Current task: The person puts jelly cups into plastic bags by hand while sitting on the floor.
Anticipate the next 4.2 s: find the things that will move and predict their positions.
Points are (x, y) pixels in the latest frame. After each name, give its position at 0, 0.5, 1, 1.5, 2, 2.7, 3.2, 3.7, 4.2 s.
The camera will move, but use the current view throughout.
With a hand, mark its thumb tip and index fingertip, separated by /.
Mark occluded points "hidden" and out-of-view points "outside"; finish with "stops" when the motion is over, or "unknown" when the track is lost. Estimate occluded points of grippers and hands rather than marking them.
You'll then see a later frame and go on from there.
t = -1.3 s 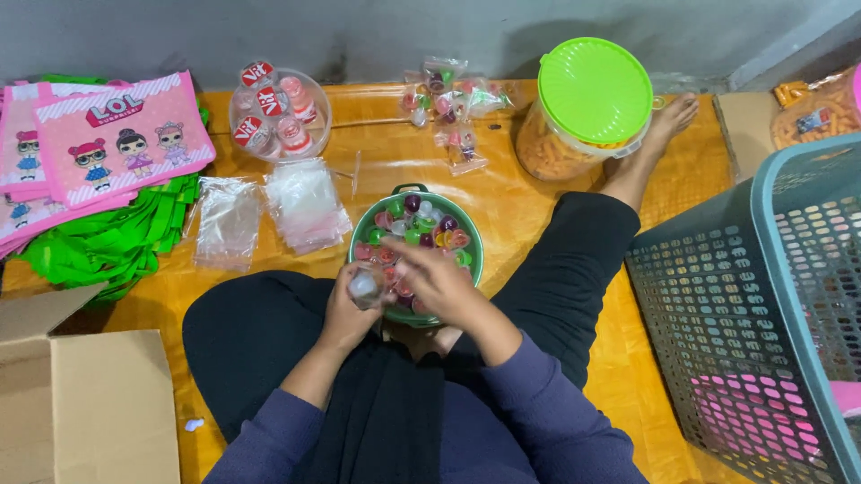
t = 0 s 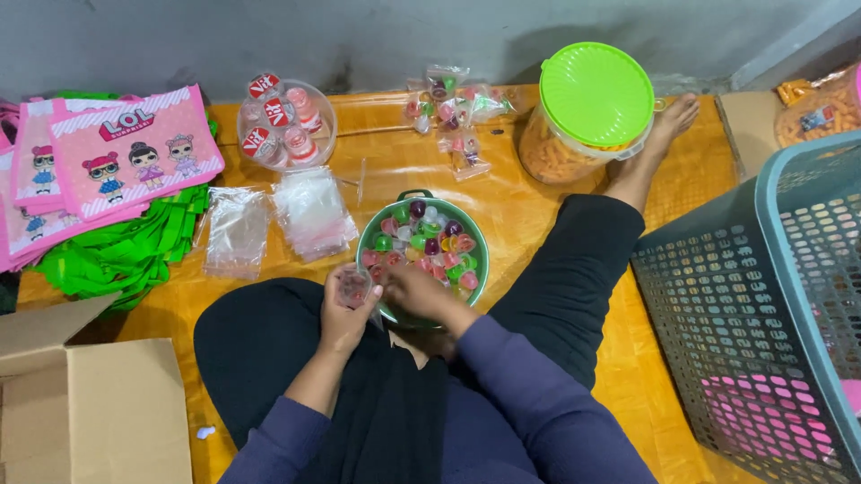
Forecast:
small clear plastic bag: (354, 288) (376, 295) (384, 298) (399, 306) (426, 333) (430, 357) (437, 355) (436, 344) (425, 345)
green jelly cup: hidden (439, 269) (420, 287) (395, 310) (419, 321) (434, 342) hidden hidden hidden
red jelly cup: (352, 292) (373, 302) (381, 313) (391, 326) (403, 342) (414, 350) (422, 356) (425, 342) (421, 337)
yellow jelly cup: hidden hidden (383, 299) (406, 319) (432, 343) (440, 355) (445, 364) (447, 353) (441, 351)
left hand: (385, 286)/(355, 265) (408, 303)/(381, 268) (399, 312)/(382, 276) (423, 341)/(393, 272) (427, 367)/(417, 310) (422, 353)/(426, 323) (440, 387)/(433, 324) (443, 375)/(433, 315) (431, 367)/(420, 305)
right hand: (390, 293)/(385, 283) (428, 280)/(441, 262) (399, 312)/(392, 266) (416, 311)/(412, 311) (452, 353)/(455, 333) (465, 352)/(462, 339) (463, 349)/(469, 352) (461, 334)/(463, 334) (458, 345)/(457, 341)

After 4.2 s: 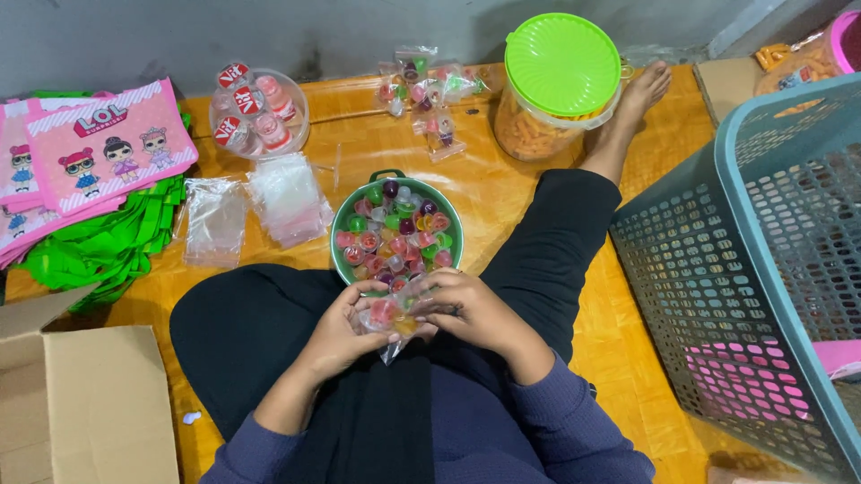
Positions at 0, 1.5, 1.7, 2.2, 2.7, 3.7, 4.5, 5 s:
small clear plastic bag: (387, 320) (377, 301) (378, 298) (390, 280) (392, 278) (393, 285) stops
left hand: (397, 342)/(385, 283) (393, 310)/(385, 299) (395, 306)/(386, 292) (372, 282)/(383, 276) (373, 285)/(376, 278) (387, 294)/(389, 288) (380, 295)/(381, 293) (365, 285)/(369, 286)
right hand: (417, 317)/(415, 313) (395, 320)/(396, 291) (399, 307)/(395, 288) (410, 288)/(409, 275) (416, 281)/(415, 276) (405, 293)/(406, 282) (404, 290)/(402, 282) (413, 280)/(424, 278)

